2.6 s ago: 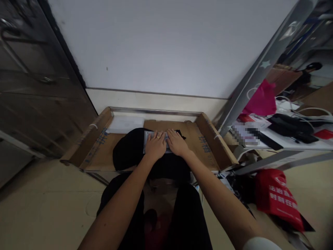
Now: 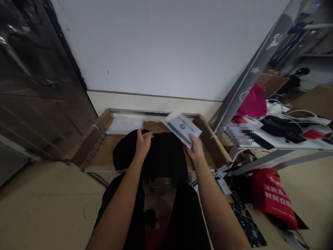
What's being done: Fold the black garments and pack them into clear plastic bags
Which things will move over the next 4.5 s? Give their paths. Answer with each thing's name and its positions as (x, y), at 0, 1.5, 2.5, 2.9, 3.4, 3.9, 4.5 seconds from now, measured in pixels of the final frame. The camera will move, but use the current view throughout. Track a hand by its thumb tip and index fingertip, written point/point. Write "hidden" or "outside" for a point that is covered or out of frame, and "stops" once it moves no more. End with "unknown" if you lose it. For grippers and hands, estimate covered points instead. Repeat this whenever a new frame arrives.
clear printed plastic bag with black garment: (182, 128) (188, 137) (192, 138) stops
black garment: (156, 152) (151, 153) (157, 153) (162, 155) (163, 154) (163, 152) (161, 144)
left hand: (150, 132)/(145, 128) (127, 136)/(122, 131) (129, 144)/(130, 134) (140, 133)/(142, 127) (149, 133)/(150, 132) (150, 134)/(147, 133) (143, 123)/(144, 118)
right hand: (189, 135)/(190, 132) (182, 141)/(181, 133) (183, 141)/(182, 134) (183, 141)/(182, 134) (183, 141)/(182, 134) (177, 136)/(175, 127) (176, 123)/(172, 123)

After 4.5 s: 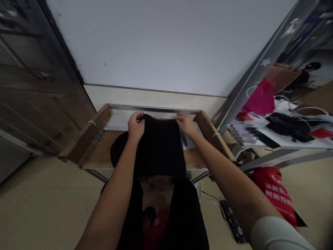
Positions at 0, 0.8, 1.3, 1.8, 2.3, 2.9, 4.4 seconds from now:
black garment: (160, 142) (162, 150) (163, 144) (160, 143) (157, 143) (158, 140) (167, 136)
left hand: (143, 119)/(144, 114) (136, 152)/(142, 154) (160, 139)/(160, 135) (155, 143)/(150, 135) (147, 141)/(147, 132) (139, 135)/(146, 123) (164, 126)/(161, 122)
right hand: (177, 119)/(173, 119) (185, 152)/(184, 153) (165, 140)/(163, 131) (161, 147)/(168, 133) (168, 144)/(161, 134) (176, 135)/(172, 131) (175, 128)/(167, 130)

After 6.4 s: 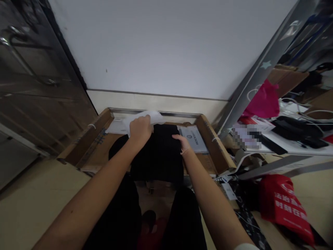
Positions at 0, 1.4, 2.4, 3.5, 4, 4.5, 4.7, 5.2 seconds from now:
black garment: (167, 140) (170, 146) (169, 142) (168, 143) (169, 136) (163, 135) (163, 132) (159, 135)
clear printed plastic bag: (143, 121) (155, 134) (160, 133) (166, 136) (166, 131) (157, 129) stops
left hand: (146, 123)/(147, 123) (168, 138)/(170, 137) (162, 135)/(163, 134) (154, 136)/(160, 133) (155, 130)/(157, 131) (153, 128)/(154, 128) stops
right hand: (172, 137)/(169, 135) (164, 138)/(164, 135) (165, 139)/(167, 138) (177, 132)/(182, 136) (178, 128)/(182, 133) (158, 125)/(154, 124) (158, 124)/(158, 123) (156, 128)/(156, 124)

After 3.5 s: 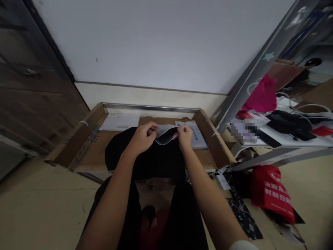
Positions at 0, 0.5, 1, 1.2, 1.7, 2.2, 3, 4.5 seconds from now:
black garment: (167, 140) (168, 133) (163, 132) (163, 128) (159, 132) (159, 132) hidden hidden
clear printed plastic bag: (166, 132) (166, 127) (158, 125) (156, 124) (156, 126) (155, 127) (155, 127) (157, 138)
left hand: (153, 132)/(159, 129) (155, 127)/(156, 128) (152, 124)/(153, 124) (150, 124)/(151, 124) (151, 124)/(153, 124) (149, 124)/(152, 127) (132, 125)/(134, 128) (143, 134)/(144, 128)
right hand: (177, 128)/(181, 132) (178, 124)/(181, 129) (158, 121)/(154, 120) (158, 120)/(158, 118) (156, 124)/(156, 120) (157, 124)/(157, 127) (180, 131)/(178, 134) (167, 133)/(167, 127)

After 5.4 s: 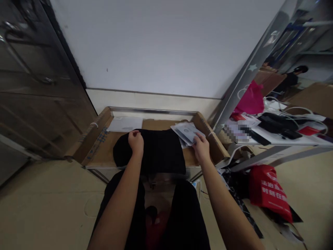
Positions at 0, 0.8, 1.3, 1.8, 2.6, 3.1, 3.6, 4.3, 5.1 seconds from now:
black garment: (156, 150) (156, 150) (154, 148) (152, 147) (154, 147) (161, 149) (161, 148) (159, 143) (153, 141)
left hand: (138, 134)/(138, 131) (141, 135)/(143, 132) (125, 133)/(123, 130) (121, 142)/(120, 141) (121, 132)/(121, 134) (159, 132)/(159, 130) (149, 130)/(146, 130) (137, 136)/(140, 133) (142, 139)/(145, 137)

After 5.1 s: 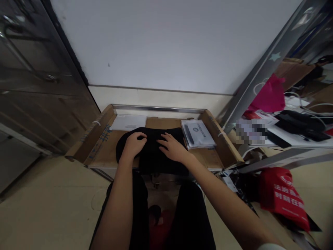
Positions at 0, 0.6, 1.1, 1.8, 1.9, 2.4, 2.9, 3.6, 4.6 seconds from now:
black garment: (156, 143) (158, 140) (171, 141) stops
left hand: (145, 139)/(148, 137) (141, 137)/(145, 125) (168, 136)/(170, 135) (170, 142)/(165, 133) (170, 140)/(164, 132) (166, 133)/(164, 130) (136, 127)/(138, 125) (126, 130)/(128, 129) (126, 121)/(127, 120)
right hand: (161, 147)/(157, 141) (171, 145)/(176, 127) (177, 144)/(178, 129) (175, 138)/(176, 131) (174, 139)/(173, 135) (172, 137)/(171, 137) (175, 138)/(174, 135) (174, 134)/(172, 134) (174, 134)/(173, 134)

